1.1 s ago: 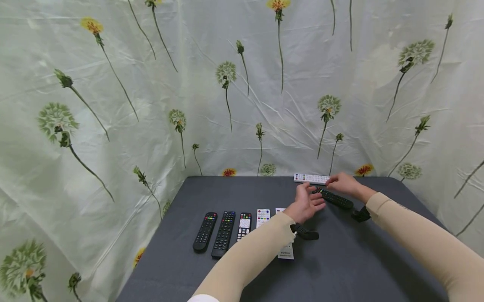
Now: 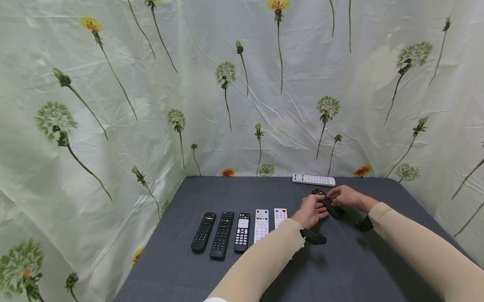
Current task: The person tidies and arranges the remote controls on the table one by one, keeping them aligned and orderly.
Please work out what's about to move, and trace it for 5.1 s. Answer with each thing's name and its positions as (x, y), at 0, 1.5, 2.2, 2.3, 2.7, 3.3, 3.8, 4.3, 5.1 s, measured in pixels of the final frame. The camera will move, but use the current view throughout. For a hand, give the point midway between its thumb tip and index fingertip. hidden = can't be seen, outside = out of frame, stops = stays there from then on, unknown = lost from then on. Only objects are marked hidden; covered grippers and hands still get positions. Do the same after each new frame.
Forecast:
black remote with rounded end: (327, 203) (314, 200) (304, 210) (303, 213) (301, 222) (301, 232) stops
left hand: (322, 198) (308, 199) (296, 207) (296, 207) (292, 213) (296, 217) (296, 213) (287, 183) (284, 160)
right hand: (329, 203) (313, 199) (303, 211) (302, 213) (301, 223) (301, 233) (303, 228) (314, 190) (328, 160)

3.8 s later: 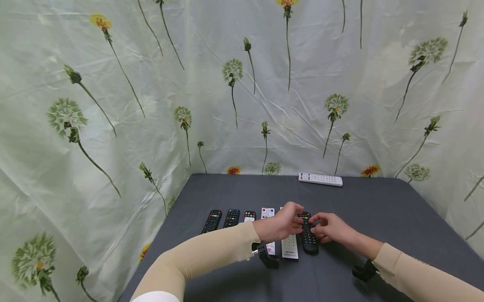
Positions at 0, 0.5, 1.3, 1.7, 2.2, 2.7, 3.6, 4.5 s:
left hand: (303, 212) (293, 182) (291, 159) (293, 161) (293, 165) (299, 171) stops
right hand: (310, 227) (321, 189) (336, 159) (343, 164) (340, 171) (336, 175) (339, 182) (335, 185)

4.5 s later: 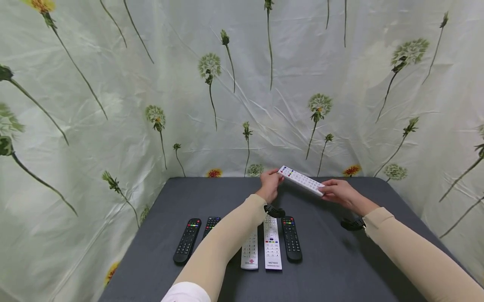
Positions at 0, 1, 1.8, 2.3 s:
wide white remote with rounded corners: (302, 181) (306, 197) (311, 224) (311, 229)
left hand: (280, 174) (291, 180) (297, 203) (296, 207)
right hand: (318, 188) (317, 207) (318, 235) (319, 241)

